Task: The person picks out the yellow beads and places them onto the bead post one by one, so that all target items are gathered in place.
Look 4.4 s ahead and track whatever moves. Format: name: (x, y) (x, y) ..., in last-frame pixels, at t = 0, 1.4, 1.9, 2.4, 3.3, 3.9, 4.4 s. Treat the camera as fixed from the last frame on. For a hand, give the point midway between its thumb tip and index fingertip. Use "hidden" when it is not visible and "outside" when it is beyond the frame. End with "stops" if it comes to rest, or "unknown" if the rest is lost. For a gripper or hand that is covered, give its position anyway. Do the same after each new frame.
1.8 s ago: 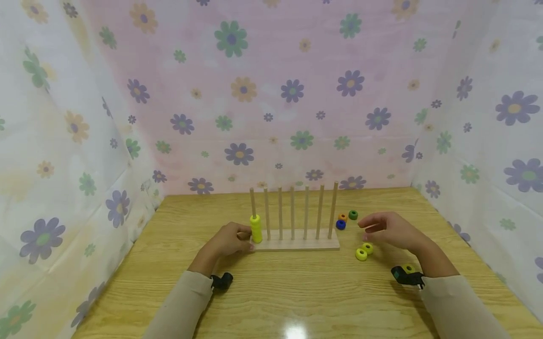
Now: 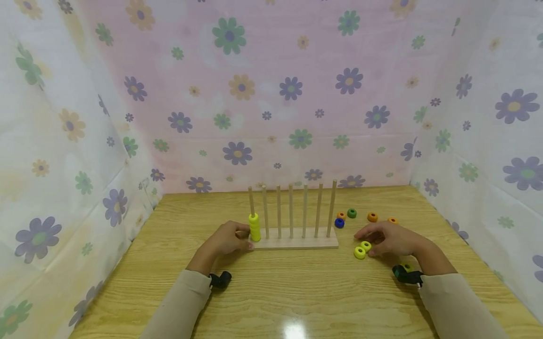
yellow bead: (366, 246) (361, 234) (358, 225) (352, 215) (343, 204) (331, 199) (322, 198)
right hand: (367, 247) (365, 235) (363, 226) (357, 217) (347, 206) (337, 202) (328, 201)

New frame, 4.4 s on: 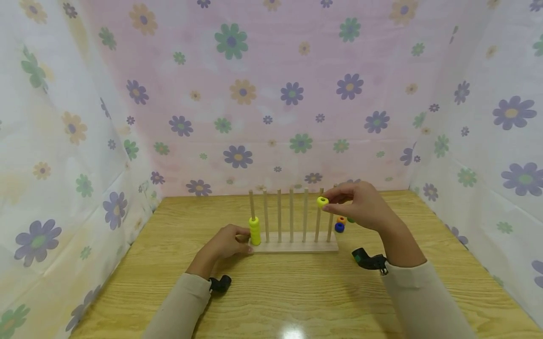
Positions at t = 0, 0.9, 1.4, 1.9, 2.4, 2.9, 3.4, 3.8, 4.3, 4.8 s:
yellow bead: (322, 202) (307, 198) (296, 195) (284, 192) (275, 191) (266, 191) (259, 191) (255, 190) stops
right hand: (328, 205) (312, 201) (302, 199) (288, 194) (279, 194) (271, 193) (263, 192) (258, 193) stops

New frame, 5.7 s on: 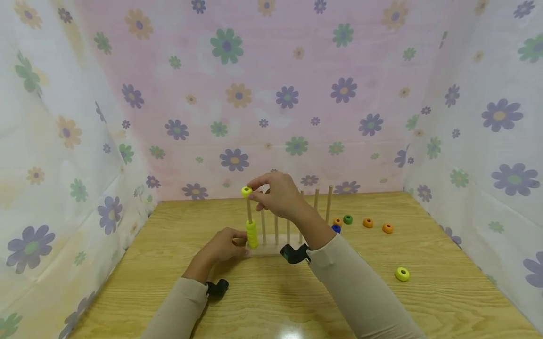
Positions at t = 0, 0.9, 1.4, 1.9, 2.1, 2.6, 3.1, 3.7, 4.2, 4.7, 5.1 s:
yellow bead: (246, 191) (246, 193) (246, 194) (246, 195) (249, 219) stops
right hand: (252, 193) (252, 196) (253, 196) (254, 196) (255, 196) (256, 196) (265, 197) (278, 203) (294, 214) (304, 220) (315, 226)

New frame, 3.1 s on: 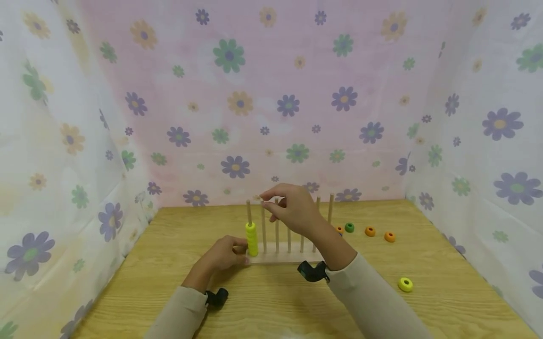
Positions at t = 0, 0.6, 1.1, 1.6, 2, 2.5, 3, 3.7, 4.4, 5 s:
right hand: (266, 203) (279, 209) (295, 221) (305, 227) (316, 233) (331, 240) (344, 247) (359, 261) (361, 266) (362, 269)

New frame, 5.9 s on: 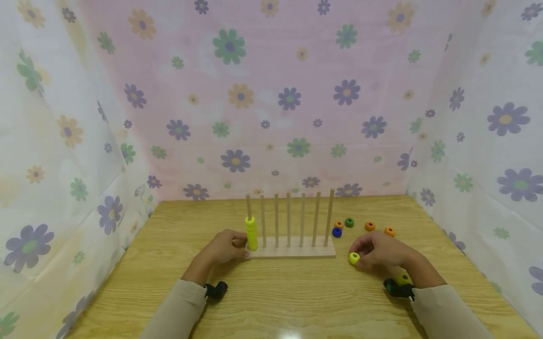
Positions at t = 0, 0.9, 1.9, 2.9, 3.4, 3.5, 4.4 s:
yellow bead: (354, 258) (351, 246) (347, 238) (340, 224) (332, 218) (331, 217) (316, 201)
right hand: (360, 261) (357, 251) (351, 242) (346, 227) (339, 220) (337, 219) (322, 203)

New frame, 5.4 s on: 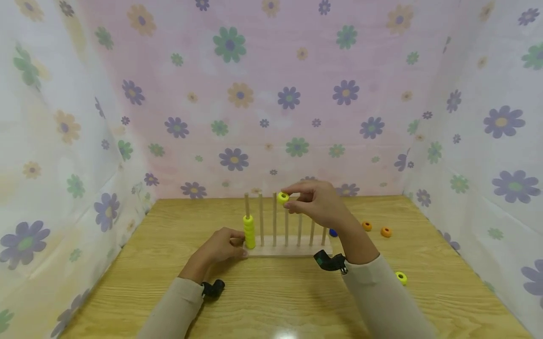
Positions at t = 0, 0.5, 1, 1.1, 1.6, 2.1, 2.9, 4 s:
yellow bead: (283, 198) (272, 195) (262, 193) (260, 192) (252, 191) (247, 189) stops
right hand: (288, 199) (277, 198) (266, 195) (264, 194) (256, 192) (251, 190) stops

